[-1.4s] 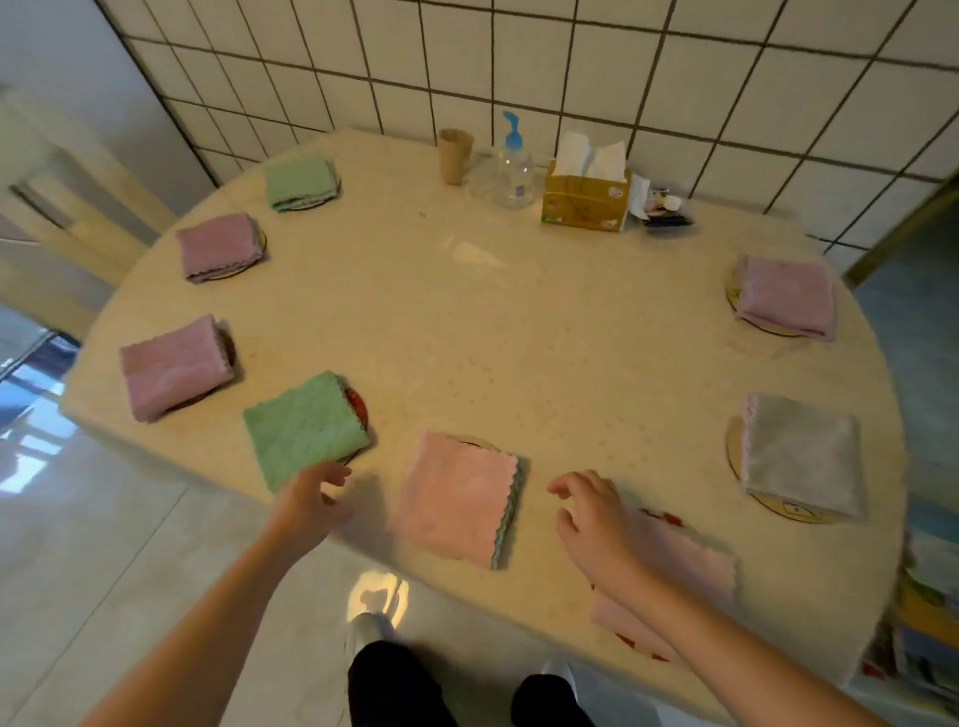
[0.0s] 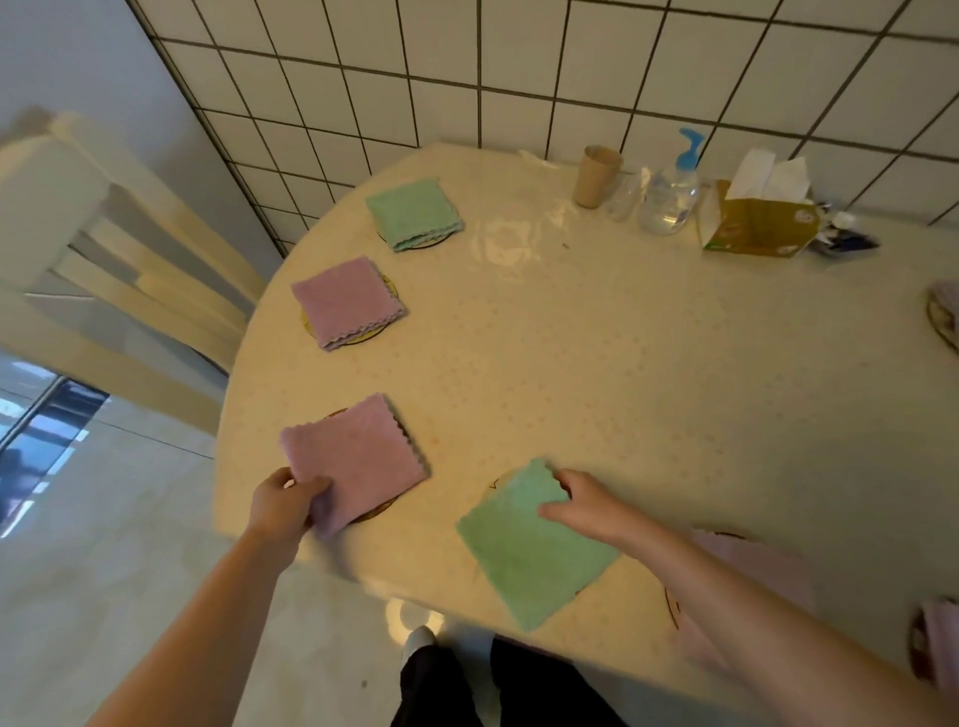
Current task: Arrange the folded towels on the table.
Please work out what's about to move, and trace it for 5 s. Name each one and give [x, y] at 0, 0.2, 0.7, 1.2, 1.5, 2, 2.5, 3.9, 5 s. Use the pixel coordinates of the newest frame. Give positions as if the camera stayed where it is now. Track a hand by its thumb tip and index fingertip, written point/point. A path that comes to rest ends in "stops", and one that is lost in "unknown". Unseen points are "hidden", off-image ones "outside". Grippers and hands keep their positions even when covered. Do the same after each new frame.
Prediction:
green folded towel: [536, 543] [531, 547] [521, 532] [515, 533] [528, 540] [531, 529] hidden hidden hidden
mauve folded towel: [355, 462] [356, 459] [367, 465] [367, 463] [369, 467] [376, 489] [376, 489] hidden hidden
left hand: [326, 485]/[319, 479] [323, 476]/[329, 453] [316, 468]/[337, 442] [317, 450]/[319, 434] [300, 457]/[301, 433] [307, 332]/[304, 326] [317, 304]/[318, 307] [339, 279]/[341, 272] [343, 285]/[346, 280]
right hand: [538, 509]/[533, 493] [555, 524]/[540, 508] [558, 539]/[554, 512] [573, 558]/[584, 489] [577, 562]/[581, 518] [508, 365]/[509, 354] [444, 219]/[452, 212] [415, 188]/[419, 196] [436, 215]/[455, 188]

